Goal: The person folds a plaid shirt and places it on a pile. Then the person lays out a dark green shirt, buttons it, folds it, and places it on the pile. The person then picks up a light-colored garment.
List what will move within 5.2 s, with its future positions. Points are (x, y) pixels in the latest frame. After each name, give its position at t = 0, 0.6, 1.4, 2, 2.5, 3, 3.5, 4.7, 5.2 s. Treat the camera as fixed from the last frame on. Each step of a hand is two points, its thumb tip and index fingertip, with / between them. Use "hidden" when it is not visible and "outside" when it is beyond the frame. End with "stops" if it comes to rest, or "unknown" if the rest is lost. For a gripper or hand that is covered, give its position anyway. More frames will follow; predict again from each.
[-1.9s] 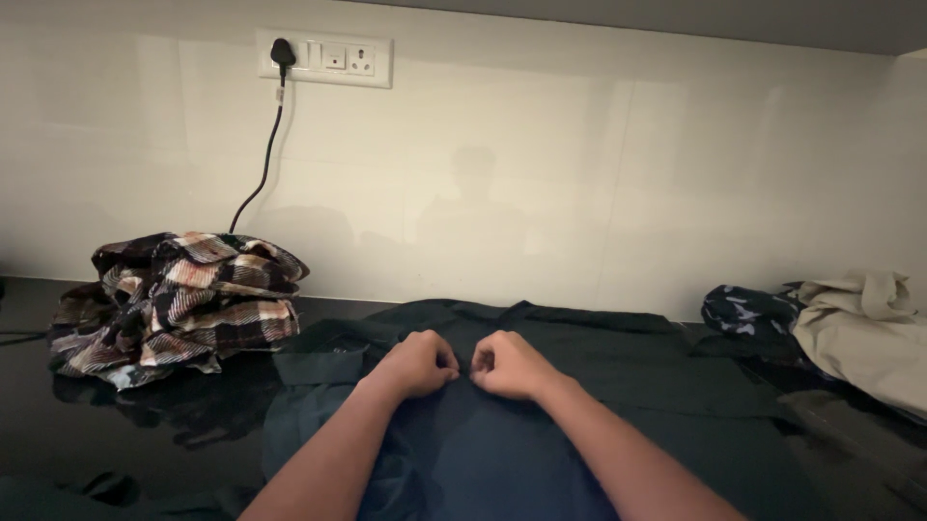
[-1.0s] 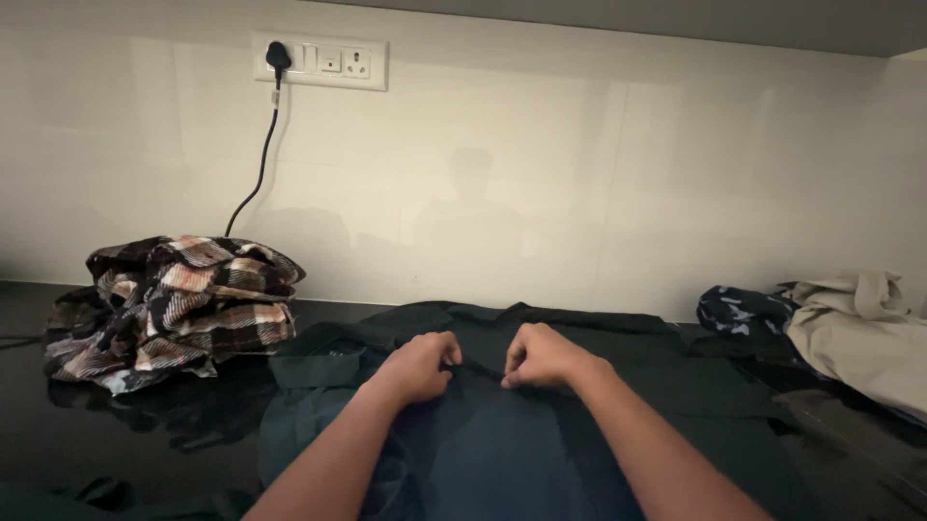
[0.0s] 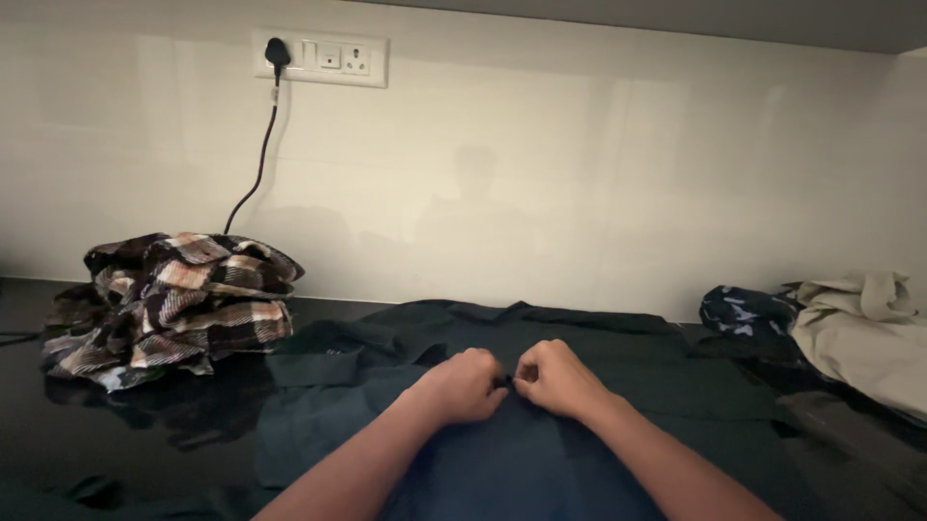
left hand: (500, 395)/(493, 391) (499, 389)/(490, 388) (512, 384)/(505, 379) (507, 380)/(505, 380) (505, 378)/(509, 377) (504, 379)/(505, 373) (503, 377)/(504, 370) (507, 381)/(506, 376) (498, 374)/(501, 368)
right hand: (518, 384)/(520, 381) (517, 377)/(521, 381) (521, 374)/(524, 383) (526, 377)/(524, 382) (518, 374)/(521, 383) (518, 377)/(521, 380) (509, 372)/(517, 374) (536, 388)/(541, 383) (565, 393)/(560, 385)

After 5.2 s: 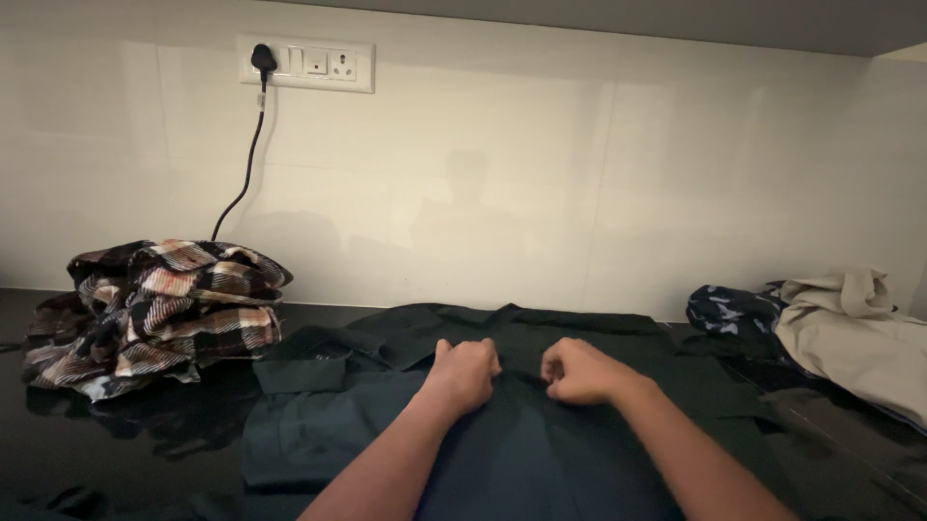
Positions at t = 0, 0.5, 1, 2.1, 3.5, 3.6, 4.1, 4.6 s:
left hand: (487, 376)/(490, 370) (487, 379)/(475, 363) (536, 377)/(529, 371) (557, 393)/(555, 389) (556, 386)/(553, 384) (559, 384)/(551, 381) (566, 383)/(559, 371) (575, 400)/(569, 389)
right hand: (553, 394)/(548, 386) (563, 395)/(568, 397) (567, 390)/(571, 395) (570, 385)/(575, 390) (575, 373)/(581, 379) (578, 380)/(580, 383) (579, 392)/(581, 393) (587, 411)/(588, 405)

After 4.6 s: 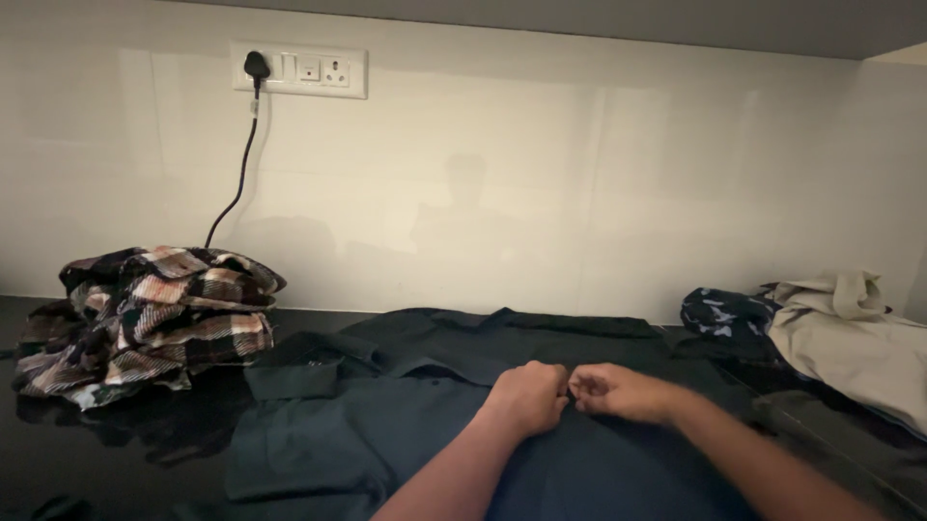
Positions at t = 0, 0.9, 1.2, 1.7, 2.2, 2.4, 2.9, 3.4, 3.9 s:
left hand: (563, 403)/(558, 392) (560, 403)/(546, 393) (558, 403)/(548, 392) (548, 408)/(542, 403) (596, 407)/(582, 400) (608, 405)/(598, 408) (616, 409)/(600, 407) (606, 409)/(600, 406) (601, 405)/(601, 404)
right hand: (576, 414)/(578, 408) (621, 405)/(622, 405) (625, 401)/(625, 402) (615, 405)/(618, 408) (614, 404)/(621, 408) (619, 399)/(624, 406) (623, 396)/(627, 403) (625, 401)/(624, 405) (617, 397)/(620, 406)

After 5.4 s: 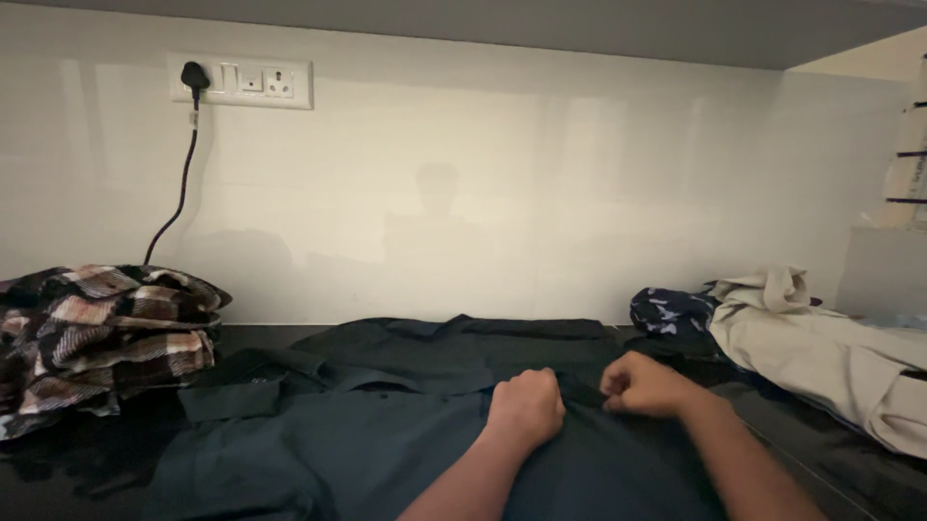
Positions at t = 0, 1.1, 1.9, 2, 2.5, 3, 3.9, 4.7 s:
left hand: (554, 396)/(546, 397) (583, 423)/(573, 421) (627, 430)/(617, 418) (628, 427)/(614, 420) (625, 415)/(621, 412) (621, 412)/(619, 410) (620, 411)/(620, 408) (617, 412)/(608, 385)
right hand: (607, 409)/(611, 399) (632, 419)/(644, 419) (637, 411)/(639, 409) (637, 408)/(639, 407) (635, 407)/(636, 406) (632, 412)/(639, 413) (634, 407)/(639, 409) (656, 407)/(657, 402)

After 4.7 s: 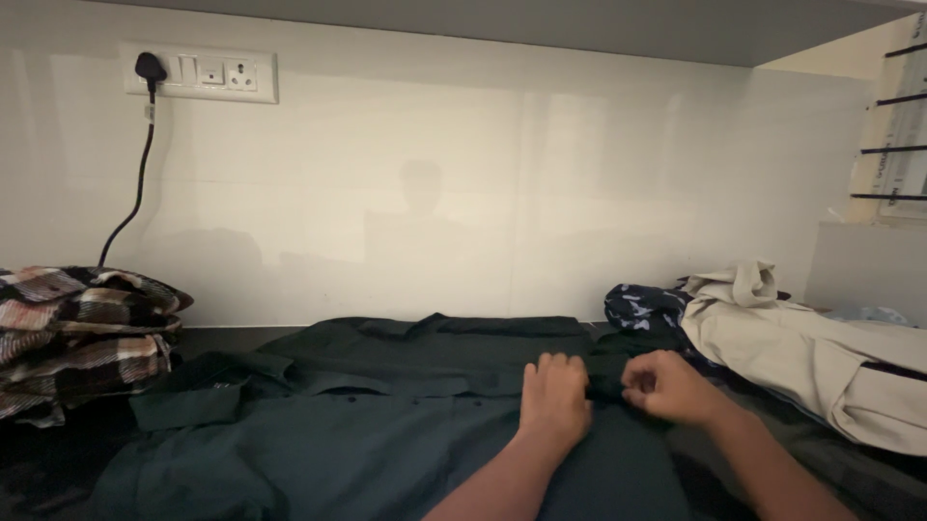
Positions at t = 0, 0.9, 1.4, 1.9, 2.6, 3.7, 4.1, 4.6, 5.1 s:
dark green shirt: (424, 423) (428, 417) (433, 422) (416, 429) (351, 453) (348, 449) (382, 433) (392, 435) (386, 441)
left hand: (588, 408)/(580, 382) (572, 407)/(567, 395) (494, 409)/(492, 404) (300, 422)/(310, 383) outside (224, 326)/(275, 335) (327, 394)/(343, 409) (238, 411)/(225, 405) (275, 393)/(273, 394)
right hand: (628, 402)/(629, 398) (588, 396)/(587, 373) (585, 404)/(573, 384) (553, 423)/(560, 398) outside/(71, 519) (366, 321)/(319, 364) (389, 396)/(374, 409) (441, 411)/(450, 431) (487, 396)/(521, 402)

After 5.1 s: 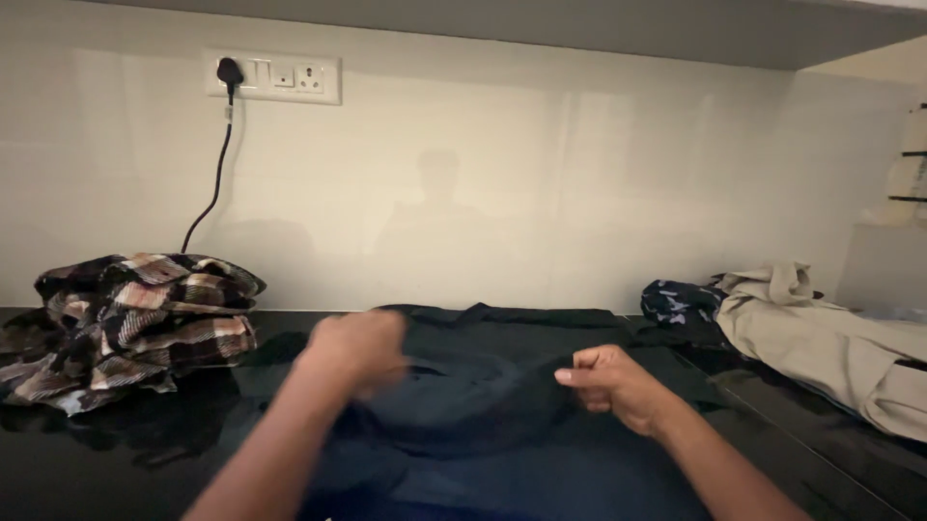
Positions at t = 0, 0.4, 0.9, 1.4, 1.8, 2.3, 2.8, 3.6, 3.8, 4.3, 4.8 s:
left hand: (383, 364)/(377, 366) (570, 453)/(571, 362) (536, 376)/(525, 368) (539, 388)/(523, 384) (538, 386)/(524, 335) (547, 367)/(523, 386) (530, 368)/(523, 393) (531, 400)/(506, 398) (527, 387)/(504, 394) (531, 395)/(511, 409) (527, 383)/(510, 391)
right hand: (558, 375)/(589, 381) (569, 371)/(574, 380) (569, 355)/(557, 375) (541, 376)/(546, 390) (546, 374)/(552, 389) (549, 371)/(552, 382) (529, 399)/(538, 400) (538, 395)/(532, 375) (536, 391)/(533, 376) (540, 392)/(531, 373) (533, 389)/(533, 396)

